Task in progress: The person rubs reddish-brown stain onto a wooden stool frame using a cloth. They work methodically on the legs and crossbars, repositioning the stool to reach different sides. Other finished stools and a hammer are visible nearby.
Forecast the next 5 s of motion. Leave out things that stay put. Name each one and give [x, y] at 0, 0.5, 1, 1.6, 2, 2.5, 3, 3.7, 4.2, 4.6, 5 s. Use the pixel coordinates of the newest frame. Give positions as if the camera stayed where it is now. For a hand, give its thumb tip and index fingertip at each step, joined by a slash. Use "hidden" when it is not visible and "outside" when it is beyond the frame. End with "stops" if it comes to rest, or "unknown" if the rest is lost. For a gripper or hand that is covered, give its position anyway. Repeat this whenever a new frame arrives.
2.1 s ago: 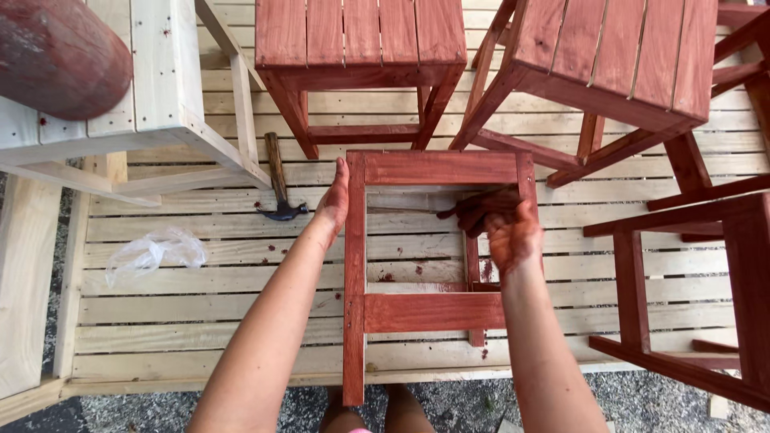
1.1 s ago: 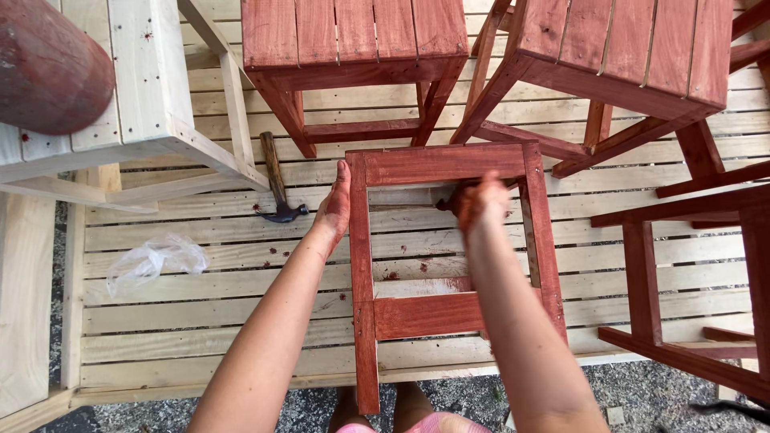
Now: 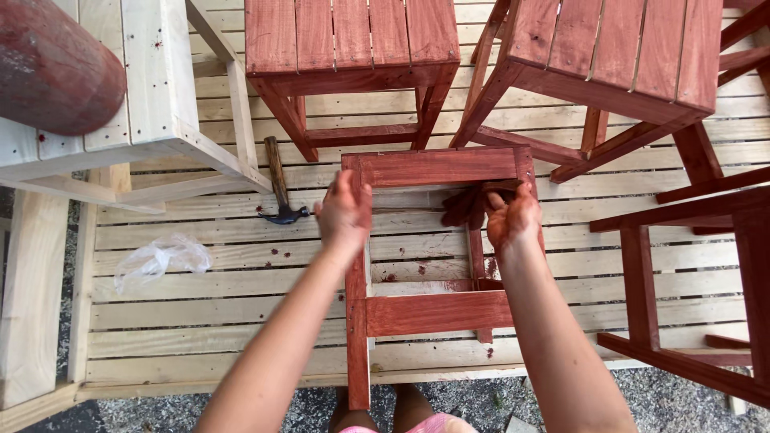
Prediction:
stain-soaked brown cloth: [472, 204] [440, 230] [481, 208] [470, 229] [471, 225] [470, 233] [473, 206] [479, 229] [476, 238] [483, 234] [483, 240]
left hand: [367, 184]/[354, 176] [454, 202]/[477, 215] [516, 205]/[502, 202] [485, 199]/[479, 183] [477, 200]/[473, 194] [495, 253]/[499, 250] [502, 207]/[503, 193] [534, 243]/[535, 242] [533, 240]/[533, 239] [532, 240]/[532, 238] [532, 254]/[530, 250]
right hand: [530, 180]/[516, 171] [508, 230]/[475, 219] [636, 249]/[608, 238] [595, 236]/[563, 235] [589, 242]/[557, 242] [581, 235]/[550, 235] [593, 238]/[564, 237] [633, 273]/[598, 265] [656, 283]/[619, 273] [672, 286]/[633, 277] [667, 282]/[629, 271]

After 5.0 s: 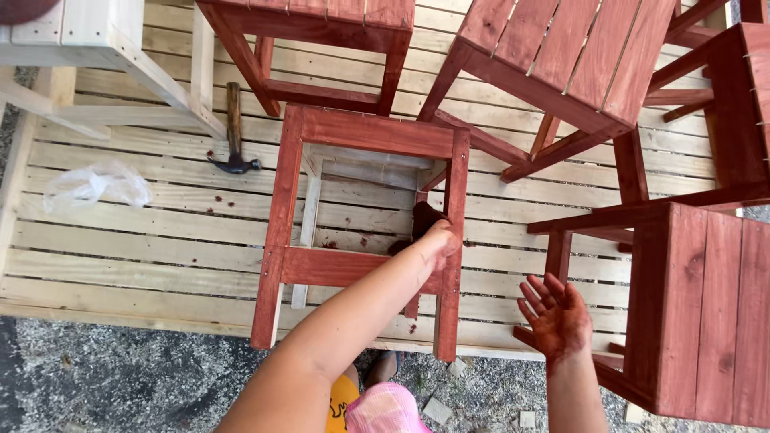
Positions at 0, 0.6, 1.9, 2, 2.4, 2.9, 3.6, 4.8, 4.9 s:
stain-soaked brown cloth: [422, 224] [404, 208] [440, 254] [465, 262] [401, 231] [379, 243] [349, 240] [343, 224] [339, 216]
left hand: [464, 243]/[462, 239] [450, 228]/[450, 214] [460, 271]/[485, 273] [461, 259]/[485, 262] [449, 268]/[465, 272] [366, 255]/[382, 263] [338, 239]/[346, 245] [327, 206]/[337, 209] [318, 189]/[334, 178]
right hand: [571, 284]/[544, 272] [576, 248]/[545, 238] [565, 267]/[536, 256] [567, 265]/[538, 253] [573, 281]/[544, 266] [564, 291]/[537, 274] [558, 274]/[529, 256] [332, 226]/[341, 198] [340, 207]/[340, 194]

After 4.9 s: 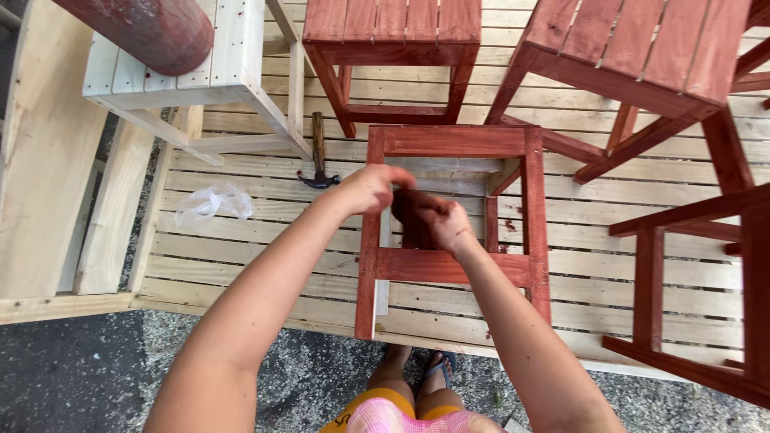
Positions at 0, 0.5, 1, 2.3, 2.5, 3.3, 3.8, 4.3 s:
stain-soaked brown cloth: [415, 216] [393, 226] [400, 232] [399, 238] [393, 223] [407, 220] [453, 191] [517, 281]
left hand: [397, 190]/[412, 180] [346, 213]/[374, 248] [340, 210]/[375, 246] [340, 212]/[374, 245] [339, 209]/[373, 244] [349, 208]/[352, 203] [424, 183]/[437, 163] [476, 230]/[486, 223]
right hand: [416, 207]/[415, 197] [394, 238]/[390, 217] [409, 236]/[397, 231] [395, 250]/[386, 235] [387, 212]/[378, 207] [423, 213]/[419, 205] [516, 175]/[465, 161] [553, 266]/[534, 235]

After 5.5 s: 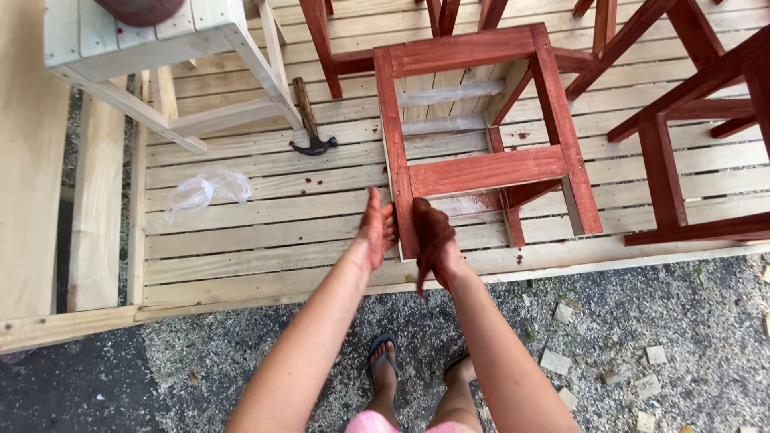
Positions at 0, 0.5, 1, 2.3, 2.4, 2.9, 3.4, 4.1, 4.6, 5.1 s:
stain-soaked brown cloth: [431, 238] [425, 235] [426, 250] [433, 214] [435, 210] [437, 225] [425, 233] [442, 219] [518, 191] [442, 198]
left hand: [372, 186]/[395, 206] [369, 185]/[407, 207] [368, 182]/[408, 206] [378, 179]/[410, 200] [381, 177]/[410, 199] [378, 175]/[413, 203] [375, 172]/[413, 198] [347, 182]/[376, 191] [357, 176]/[404, 198] [368, 181]/[407, 188]
right hand: [398, 230]/[403, 211] [414, 214]/[400, 221] [416, 221]/[405, 225] [437, 204]/[415, 204] [434, 201]/[414, 200] [457, 195]/[425, 197] [432, 229]/[407, 242] [474, 202]/[450, 189] [528, 159]/[527, 157] [456, 181]/[449, 181]

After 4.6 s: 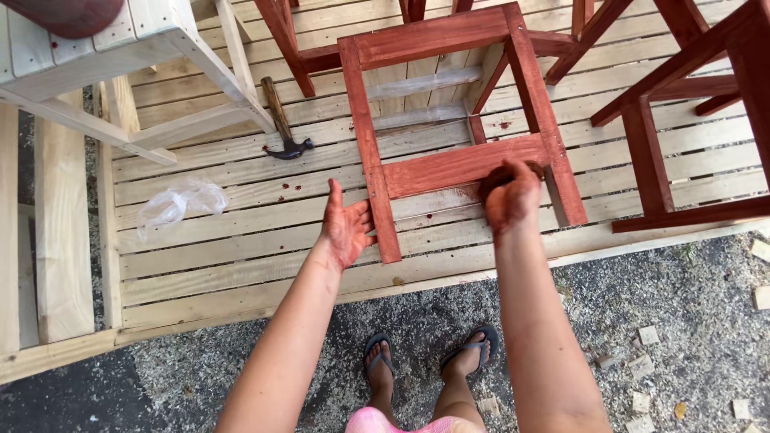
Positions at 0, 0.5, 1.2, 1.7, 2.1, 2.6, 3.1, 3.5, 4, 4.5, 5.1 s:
stain-soaked brown cloth: [498, 185] [420, 198] [469, 188] [418, 197] [428, 199] [427, 198] [461, 199] [476, 190] [401, 218] [465, 215] [493, 191]
left hand: [329, 181]/[382, 199] [341, 185]/[384, 188] [350, 191]/[393, 192] [354, 187]/[394, 191] [356, 184]/[394, 189] [360, 185]/[397, 192] [340, 186]/[383, 190] [352, 188]/[383, 194] [337, 223]/[358, 226] [449, 196]/[459, 191] [509, 183]/[503, 184]
right hand: [506, 151]/[506, 150] [432, 179]/[426, 179] [454, 169]/[462, 175] [409, 200]/[409, 191] [431, 189]/[427, 181] [422, 198]/[419, 197] [505, 164]/[503, 162] [475, 168]/[471, 181] [413, 202]/[403, 199] [489, 214]/[472, 205] [553, 171]/[551, 165]

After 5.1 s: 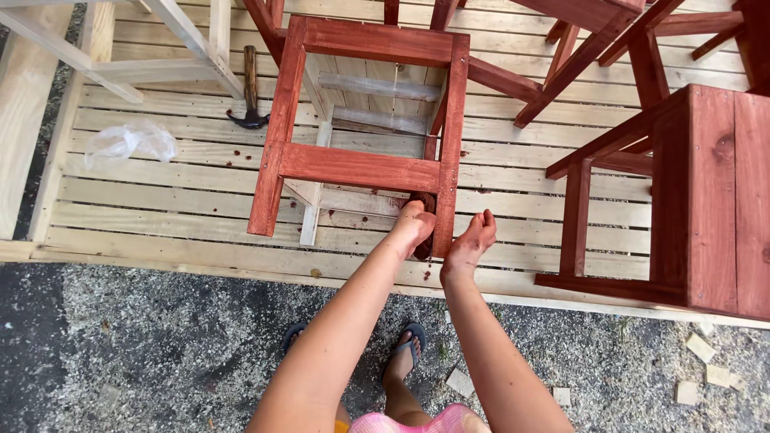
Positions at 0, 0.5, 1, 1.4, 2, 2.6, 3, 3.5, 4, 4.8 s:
stain-soaked brown cloth: [422, 220] [421, 228] [409, 212] [407, 237] [413, 221] [414, 210] [413, 216] [422, 258] [418, 212] [365, 261]
left hand: [439, 216]/[433, 216] [440, 212]/[436, 214] [437, 223]/[441, 213] [412, 236]/[417, 232] [429, 219]/[434, 218] [435, 222]/[431, 221] [441, 234]/[444, 220] [437, 291]/[435, 279] [448, 235]/[448, 225] [360, 258]/[368, 240]
right hand: [482, 216]/[487, 210] [468, 215]/[477, 209] [468, 205]/[481, 201] [473, 209]/[484, 204] [468, 211]/[481, 205] [476, 211]/[486, 205] [482, 214]/[491, 207] [492, 213]/[476, 213] [487, 210]/[473, 213] [391, 257]/[381, 256]

